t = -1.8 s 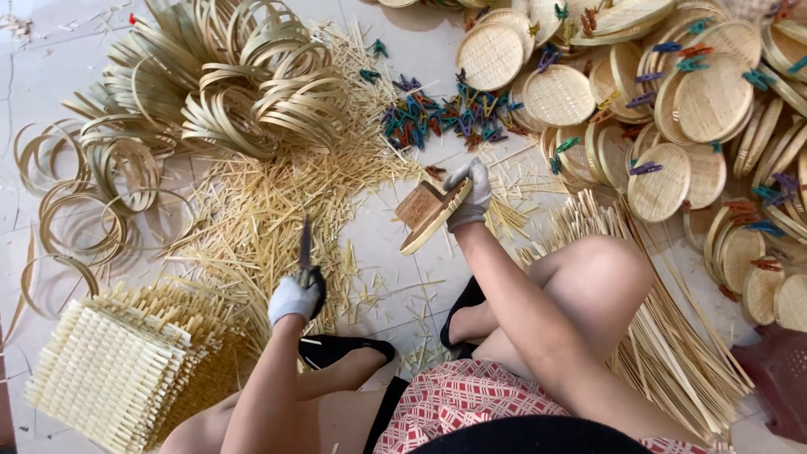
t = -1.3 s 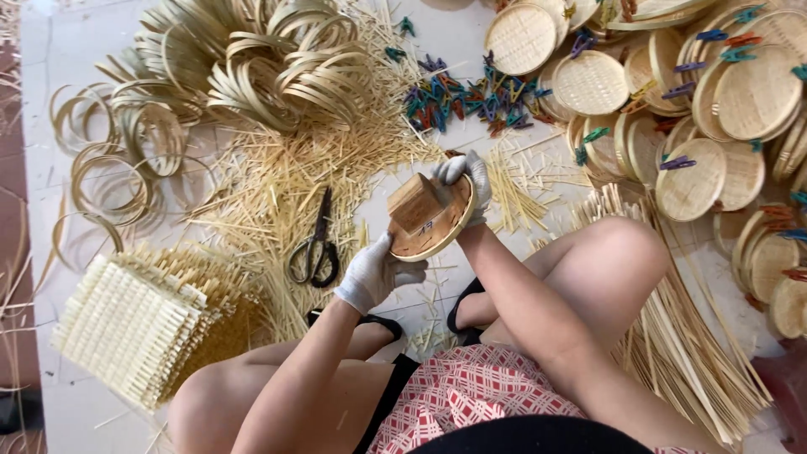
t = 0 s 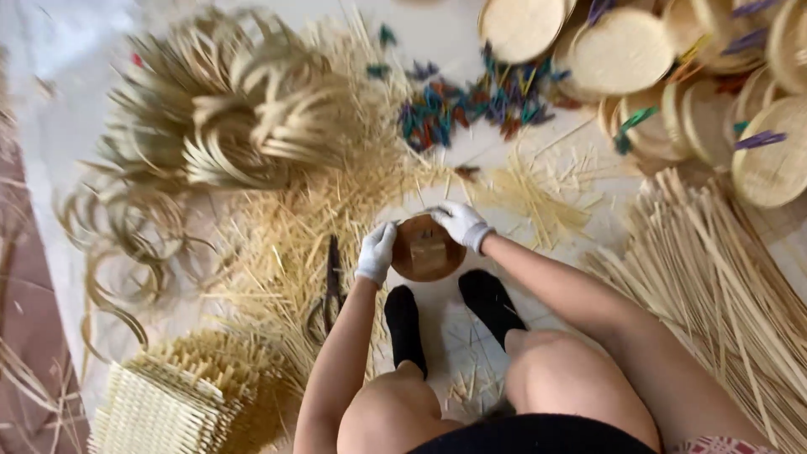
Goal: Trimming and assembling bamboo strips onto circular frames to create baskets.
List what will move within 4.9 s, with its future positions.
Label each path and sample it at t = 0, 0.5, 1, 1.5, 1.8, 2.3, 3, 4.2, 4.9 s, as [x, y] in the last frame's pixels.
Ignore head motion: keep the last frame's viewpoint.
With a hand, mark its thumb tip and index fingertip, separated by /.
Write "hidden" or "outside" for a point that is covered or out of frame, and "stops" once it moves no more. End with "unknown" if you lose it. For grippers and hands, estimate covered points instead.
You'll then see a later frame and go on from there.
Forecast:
round wooden mold with block handle: [427, 247] [429, 249] [433, 253] [427, 244] [428, 243] [291, 240] [300, 241] stops
round woven bamboo basket: [427, 251] [428, 252] [430, 256] [432, 261] [432, 260] [428, 256] [431, 254] [420, 225] [431, 263]
left hand: [393, 226]/[402, 230] [402, 222]/[406, 225] [414, 244]/[414, 231] [445, 264]/[450, 245] [449, 267]/[448, 242] [337, 236]/[332, 239] [399, 257]/[394, 258] [406, 253]/[384, 234] [404, 243]/[403, 241]
right hand: [433, 213]/[431, 208] [438, 211]/[436, 215] [438, 220]/[433, 218] [435, 227]/[438, 224] [434, 225]/[435, 223] [438, 225]/[435, 223] [459, 233]/[464, 227] [443, 248]/[459, 222] [440, 231]/[439, 230]

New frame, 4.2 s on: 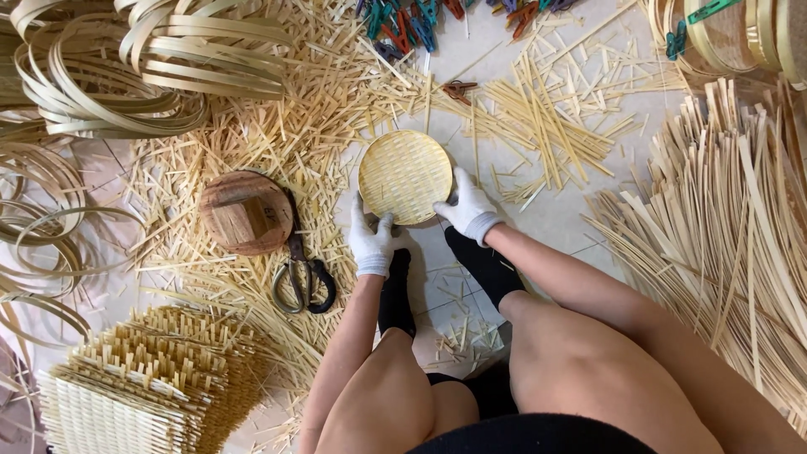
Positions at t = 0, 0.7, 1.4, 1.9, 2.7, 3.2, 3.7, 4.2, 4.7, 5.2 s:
round woven bamboo basket: [405, 178] [421, 229] [420, 216] [418, 213] [423, 220] [425, 222] [427, 221] stops
long thin bamboo strip: hidden hidden hidden hidden [537, 116] [526, 117] [525, 127] [507, 201] [501, 208] [510, 199]
left hand: [390, 216]/[358, 191] [386, 203]/[384, 197] [384, 207]/[376, 198] [383, 210]/[375, 202] [382, 210]/[378, 194] [385, 214]/[382, 197] [385, 216]/[387, 192] [395, 201]/[394, 188] stops
right hand: [436, 206]/[455, 168] [432, 188]/[431, 183] [662, 215]/[669, 208] [662, 235]/[668, 227] [434, 175]/[428, 174] [429, 174]/[428, 173] [427, 176]/[427, 175] [425, 187]/[427, 176] [430, 185]/[424, 177] [469, 101]/[481, 66]

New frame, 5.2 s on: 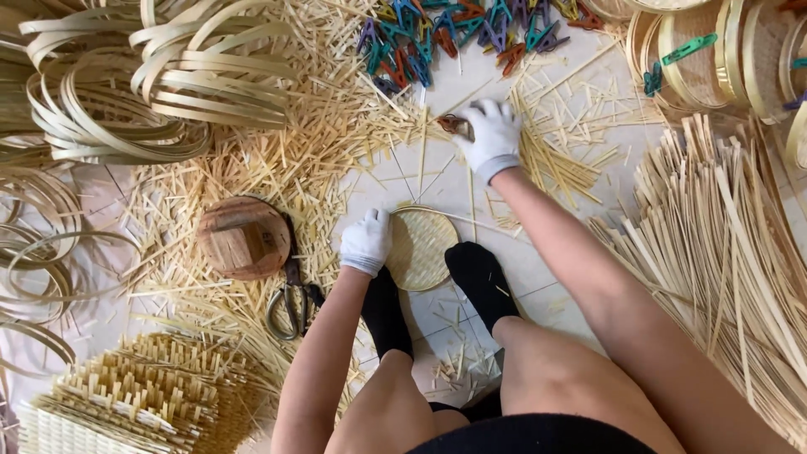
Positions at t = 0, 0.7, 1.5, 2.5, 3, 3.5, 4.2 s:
round woven bamboo basket: [419, 248] [414, 249] [432, 233] [423, 240] [423, 240] [417, 235] [416, 235]
long thin bamboo strip: [494, 228] [499, 238] [489, 232] [517, 223] [509, 277] [421, 196] [445, 267]
reddish-brown clothespin: [454, 125] [429, 167] [367, 271] stops
left hand: [388, 222]/[381, 219] [392, 220]/[384, 219] [396, 227]/[387, 226] [389, 243]/[380, 241] [390, 221]/[402, 194] [378, 241]/[372, 205] [395, 200]/[400, 187]
right hand: [455, 136]/[466, 106] [405, 212]/[404, 208] [409, 193]/[415, 191] [419, 207]/[415, 197] [424, 202]/[418, 195] [427, 204]/[426, 189] [424, 197]/[421, 189]

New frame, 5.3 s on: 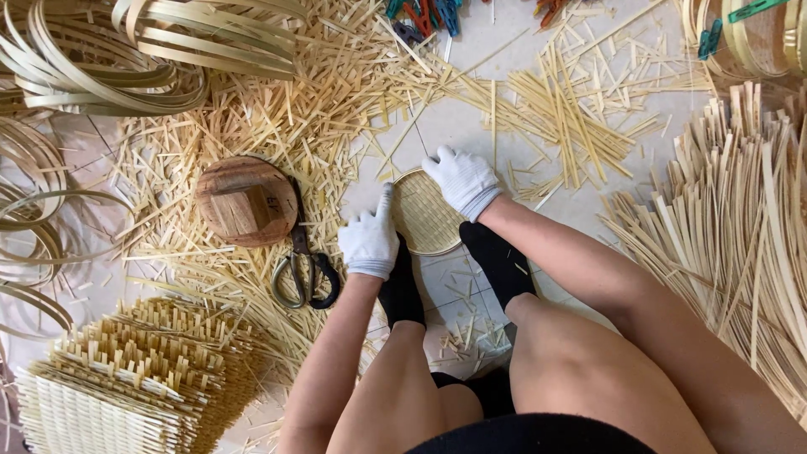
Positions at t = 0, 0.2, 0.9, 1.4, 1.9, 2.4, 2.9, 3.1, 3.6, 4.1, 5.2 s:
round woven bamboo basket: [427, 212] [428, 209] [433, 208] [432, 218] [429, 217] [431, 220] [431, 220] [430, 221] [430, 219] [422, 225] [424, 286]
reddish-brown clothespin: [390, 258] [390, 258] [390, 258] [416, 242] [443, 225] [470, 208] [452, 190] [455, 184] [457, 189] [522, 264] hidden
left hand: [385, 224]/[388, 183] [388, 217]/[391, 177] [401, 179]/[406, 167] [402, 200]/[390, 193] [397, 187]/[396, 179] [407, 184]/[397, 184] [400, 184]/[398, 186] [407, 176]/[411, 173] [419, 184]/[420, 174] [367, 219]/[367, 194] [387, 339]/[395, 289]
right hand: [441, 171]/[433, 163] [441, 169]/[432, 160] [457, 167]/[462, 163] [435, 181]/[440, 177] [437, 179]/[437, 175] [442, 199]/[454, 171] [438, 189]/[444, 168] [445, 181]/[446, 169] [450, 184]/[446, 175] [485, 176]/[459, 159] [465, 305]/[434, 277]

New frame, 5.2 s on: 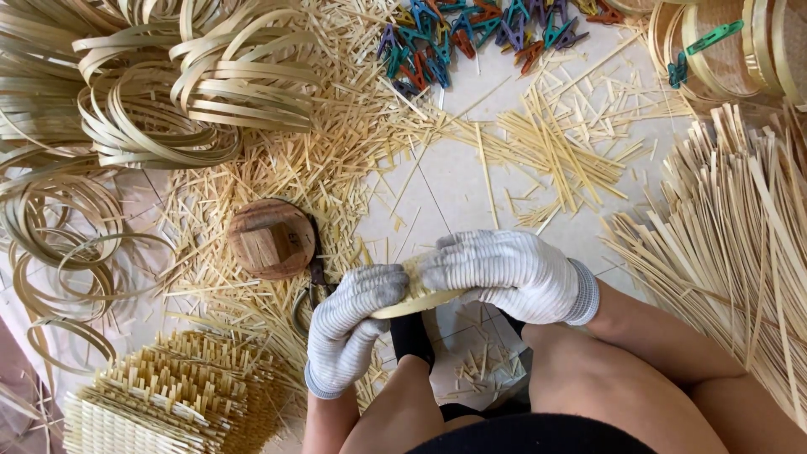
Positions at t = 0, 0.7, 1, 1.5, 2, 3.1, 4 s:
black metal scissors: [315, 280] [315, 280] [315, 280] [315, 280] [315, 280] [315, 280] [333, 345]
round woven bamboo basket: [422, 285] [417, 263] [432, 300] [440, 306] [428, 282] [446, 336] [443, 207]
reddish-brown clothespin: hidden hidden [506, 320] [517, 318] hidden [454, 390] [382, 236]
left hand: [390, 330]/[399, 290] [377, 334]/[386, 310] [374, 283]/[377, 259] [388, 280]/[394, 256] [391, 307]/[397, 275] [421, 268]/[421, 239] [357, 364]/[328, 366]
right hand: [462, 303]/[430, 275] [467, 284]/[443, 284] [448, 274]/[427, 244] [439, 263]/[422, 243] [446, 272]/[422, 256] [450, 286]/[409, 279] [461, 240]/[469, 206]

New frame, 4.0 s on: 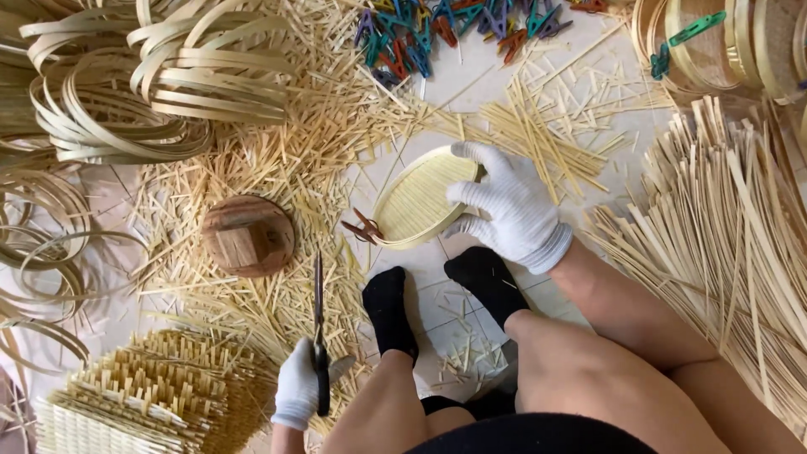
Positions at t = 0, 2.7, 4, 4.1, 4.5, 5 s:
black metal scissors: [319, 338] [334, 307] [348, 287] stops
square woven bamboo mat: [111, 431] hidden [104, 422] [105, 422] [70, 451] [269, 246]
left hand: [345, 356]/[316, 359] [302, 327]/[297, 322] [131, 414]/outside [150, 415]/outside [129, 430]/outside [388, 264]/[386, 235]
right hand: [446, 230]/[453, 195] [448, 182]/[422, 160] [437, 264]/[433, 262] [438, 262]/[435, 259] [440, 262]/[436, 262] [431, 265]/[398, 214]

